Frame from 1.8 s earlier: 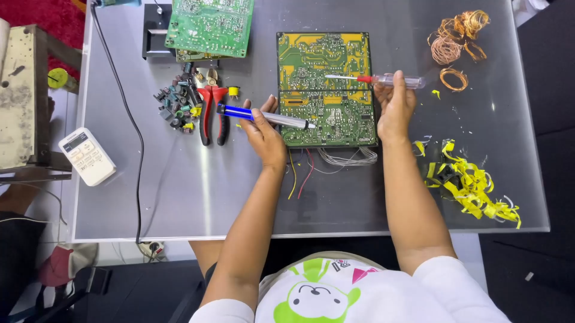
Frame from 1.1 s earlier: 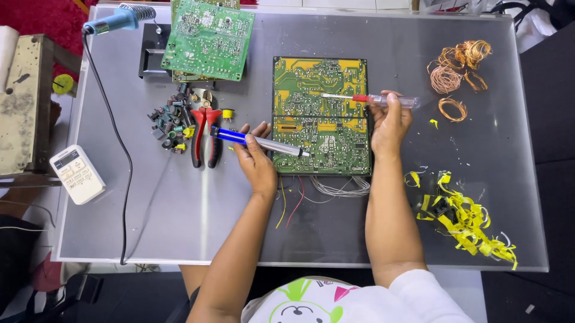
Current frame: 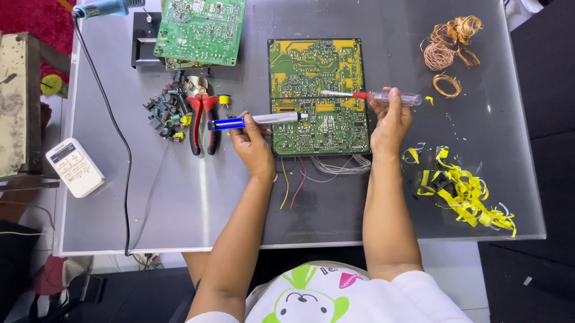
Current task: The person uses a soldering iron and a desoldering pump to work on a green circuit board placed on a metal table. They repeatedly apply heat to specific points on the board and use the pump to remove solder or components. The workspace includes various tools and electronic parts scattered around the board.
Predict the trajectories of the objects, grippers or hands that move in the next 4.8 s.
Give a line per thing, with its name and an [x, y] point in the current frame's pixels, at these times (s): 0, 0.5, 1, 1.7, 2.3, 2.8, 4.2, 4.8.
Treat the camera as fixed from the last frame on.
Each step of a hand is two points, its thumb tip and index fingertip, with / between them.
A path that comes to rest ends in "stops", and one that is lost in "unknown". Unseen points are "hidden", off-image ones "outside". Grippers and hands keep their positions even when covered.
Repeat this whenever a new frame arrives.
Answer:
blue and silver desoldering pump: [258, 120] [259, 113] [259, 113] [267, 112] [276, 115] [276, 114] stops
screwdriver with clear and red handle: [371, 96] [366, 98] [366, 89] [360, 90] [353, 94] [361, 88] [369, 85] [367, 86]
left hand: [247, 118]/[246, 115] [254, 118]/[249, 112] [259, 118]/[252, 109] [271, 119]/[262, 107] [287, 121]/[273, 107] [284, 120]/[272, 108] [279, 120]/[266, 106] [279, 119]/[267, 105]
right hand: [394, 89]/[388, 89] [387, 90]/[381, 89] [382, 89]/[384, 85] [373, 92]/[378, 86] [370, 97]/[373, 89] [374, 93]/[379, 84] [378, 93]/[386, 85] [379, 92]/[386, 85]

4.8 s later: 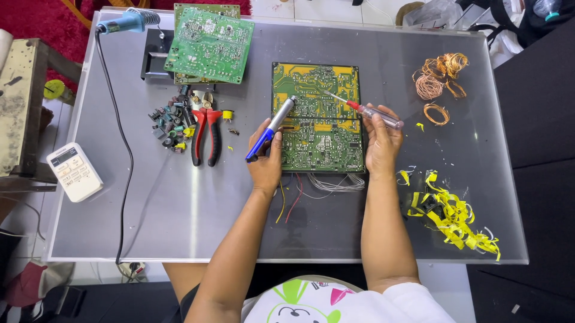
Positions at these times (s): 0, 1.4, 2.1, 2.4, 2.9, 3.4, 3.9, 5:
blue and silver desoldering pump: [272, 127] [271, 128] [268, 129] [268, 130] [270, 131] [273, 112] [265, 115] [267, 115]
screwdriver with clear and red handle: [363, 109] [355, 107] [361, 112] [361, 114] [362, 119] [363, 122] [360, 117] [361, 123]
left hand: [279, 134]/[268, 120] [278, 134]/[267, 120] [273, 133]/[268, 122] [270, 135]/[268, 125] [276, 135]/[270, 124] [277, 114]/[274, 110] [265, 112]/[270, 111] [264, 111]/[268, 109]
right hand: [374, 114]/[381, 108] [366, 112]/[372, 104] [381, 113]/[379, 110] [383, 113]/[380, 111] stops

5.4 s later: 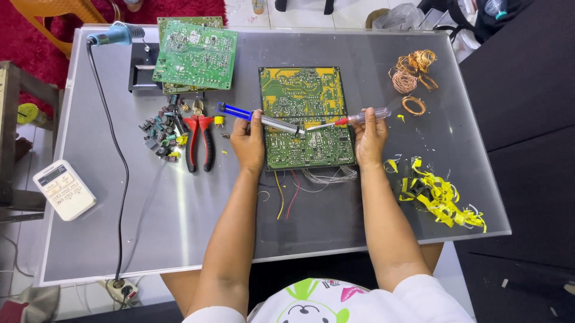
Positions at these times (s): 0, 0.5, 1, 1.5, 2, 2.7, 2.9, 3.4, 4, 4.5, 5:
screwdriver with clear and red handle: [349, 120] [350, 117] [348, 117] [351, 117] [349, 118] [355, 115] [358, 116] [356, 107] [357, 108] [354, 105] [350, 100]
left hand: [258, 113]/[259, 112] [246, 113]/[250, 108] [252, 113]/[257, 111] [252, 114]/[257, 109] [254, 116]/[259, 110] [256, 114]/[261, 110] stops
right hand: [372, 109]/[367, 110] [372, 110]/[368, 109] [369, 109]/[365, 108] [374, 110]/[368, 107] [371, 110]/[366, 107] [376, 106]/[373, 103] [377, 106]/[375, 104] [374, 98]/[372, 96] [376, 101]/[374, 99] [371, 98]/[370, 95] [367, 93]/[365, 90]

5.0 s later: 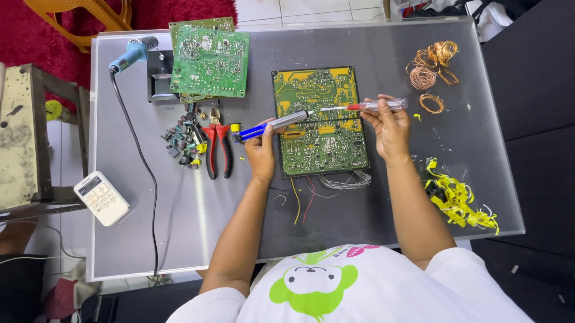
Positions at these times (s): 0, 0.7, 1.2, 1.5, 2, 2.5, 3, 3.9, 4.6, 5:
screwdriver with clear and red handle: [364, 107] [365, 102] [358, 100] [359, 102] [362, 105] [371, 105] [377, 102] [363, 100] [373, 99] [355, 97]
left hand: [269, 123]/[279, 126] [269, 123]/[278, 126] [268, 123]/[277, 125] [269, 123]/[277, 124] [270, 121]/[279, 123] [270, 122]/[278, 123] [270, 122]/[277, 122] [269, 122]/[279, 124] [269, 123]/[275, 120] [263, 123]/[268, 117]
right hand: [382, 100]/[380, 96] [384, 95]/[383, 92] [377, 93]/[375, 91] [377, 95]/[375, 93] [380, 97]/[378, 94] [390, 99]/[388, 97] [396, 97]/[392, 94] [382, 93]/[380, 91] [393, 91]/[390, 90] [375, 89]/[373, 88]

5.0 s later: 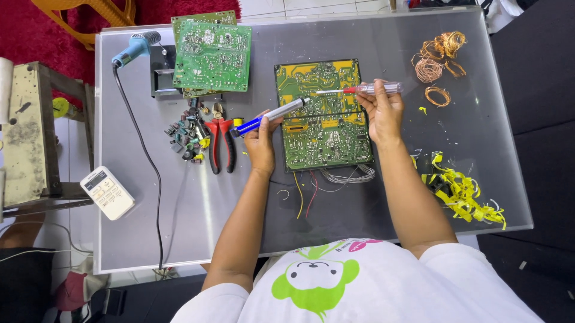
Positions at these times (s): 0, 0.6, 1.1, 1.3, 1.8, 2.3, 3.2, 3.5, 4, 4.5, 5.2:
blue and silver desoldering pump: [270, 116] [266, 114] [264, 114] [265, 113] [265, 113] [265, 113] [264, 112] [264, 113] [267, 116] [272, 123] [271, 134]
screwdriver with clear and red handle: [358, 90] [345, 92] [349, 87] [362, 86] [363, 91] [349, 90] [363, 90] [364, 94] [368, 112] [374, 123] [378, 129]
left hand: [265, 117]/[270, 111] [263, 117]/[265, 110] [262, 117]/[262, 108] [262, 117]/[263, 108] [262, 116]/[263, 108] [261, 116]/[263, 108] [261, 116]/[263, 107] [261, 116]/[263, 107] [259, 117]/[266, 111] [260, 121]/[271, 117] [262, 134]/[271, 127]
right hand: [379, 81]/[377, 80] [362, 80]/[362, 87] [363, 73]/[365, 81] [379, 74]/[379, 82] [381, 79]/[378, 89] [365, 74]/[364, 85] [379, 79]/[375, 89] [381, 83]/[379, 92] [385, 99]/[381, 109] [392, 109]/[387, 119] [396, 119]/[392, 128]

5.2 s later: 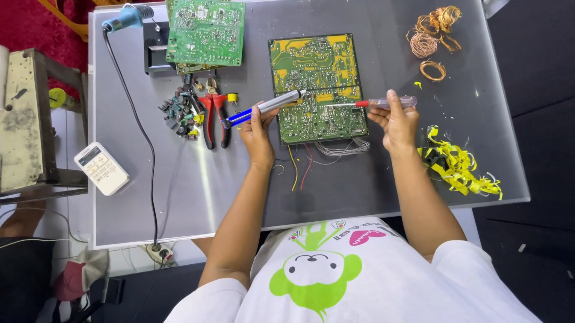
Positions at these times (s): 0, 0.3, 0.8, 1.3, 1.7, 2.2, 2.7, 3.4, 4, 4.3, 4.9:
right hand: [390, 91]/[386, 101] [388, 96]/[383, 105] [389, 99]/[383, 108] [395, 96]/[390, 105] [392, 94]/[388, 104] [392, 93]/[389, 103] [389, 90]/[385, 101] [380, 84]/[379, 97] [388, 88]/[385, 101] [389, 89]/[386, 102] [379, 92]/[379, 103]

